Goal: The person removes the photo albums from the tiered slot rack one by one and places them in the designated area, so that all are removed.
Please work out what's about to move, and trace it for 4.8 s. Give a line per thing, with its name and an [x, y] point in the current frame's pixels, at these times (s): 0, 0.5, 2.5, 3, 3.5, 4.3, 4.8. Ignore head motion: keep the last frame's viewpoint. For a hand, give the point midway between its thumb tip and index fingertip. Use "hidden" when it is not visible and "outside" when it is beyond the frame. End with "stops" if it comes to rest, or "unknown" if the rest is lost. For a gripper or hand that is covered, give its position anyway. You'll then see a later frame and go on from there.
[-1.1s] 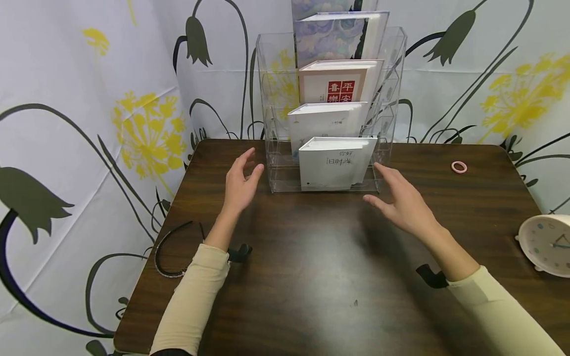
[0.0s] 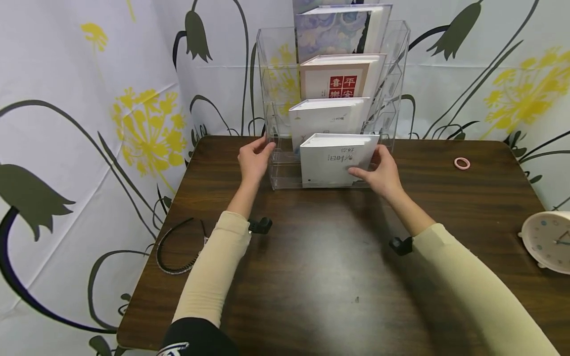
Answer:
white photo album with black lettering: [336, 161] [336, 161] [432, 182] [423, 179] stops
right hand: [346, 161] [341, 159] [438, 174] [432, 170] unknown

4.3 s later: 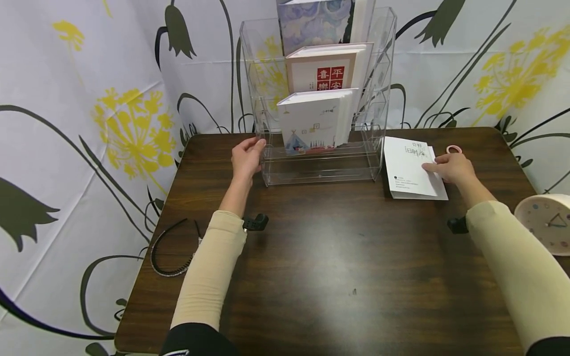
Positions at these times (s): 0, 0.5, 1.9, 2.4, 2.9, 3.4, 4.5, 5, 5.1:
white photo album with black lettering: [413, 168] [413, 168] [402, 165] stops
white photo album with colorful illustration: [315, 122] [315, 122] [315, 123] [315, 126] [313, 129] [336, 106] hidden hidden hidden
right hand: [416, 165] [412, 164] [331, 121] [326, 128] [320, 132] [340, 117] unknown

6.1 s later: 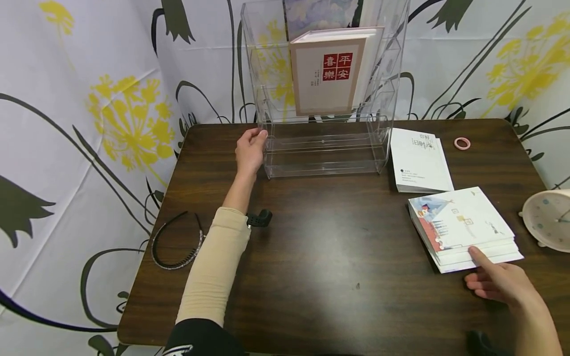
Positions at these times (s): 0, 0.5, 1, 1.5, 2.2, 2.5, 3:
white photo album with colorful illustration: [463, 227] [461, 229] [460, 229] [447, 239] stops
right hand: [456, 260] [458, 261] [457, 260] [429, 204] [372, 110] [359, 80] [349, 75]

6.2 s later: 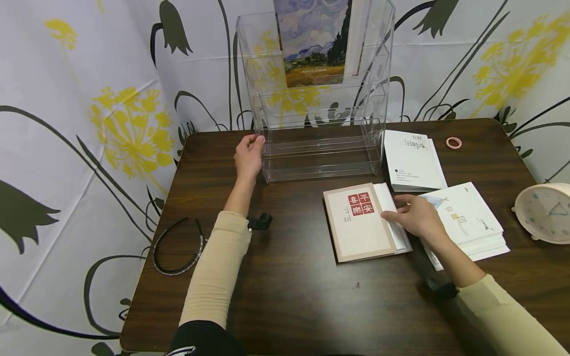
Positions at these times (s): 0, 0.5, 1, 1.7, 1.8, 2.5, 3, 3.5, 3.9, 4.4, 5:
left hand: [251, 137] [251, 137] [251, 137] [251, 137] [251, 137] [252, 136] [251, 136] [248, 129] [238, 110] [265, 74] [283, 48]
right hand: [376, 207] [376, 209] [373, 197] [371, 132] [370, 128] [360, 131] stops

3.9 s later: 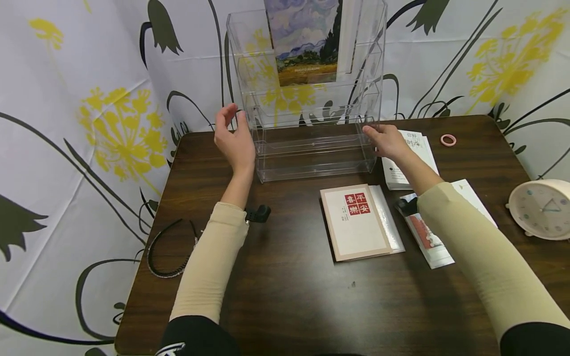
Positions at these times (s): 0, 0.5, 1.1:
left hand: [230, 110] [256, 73] [274, 47]

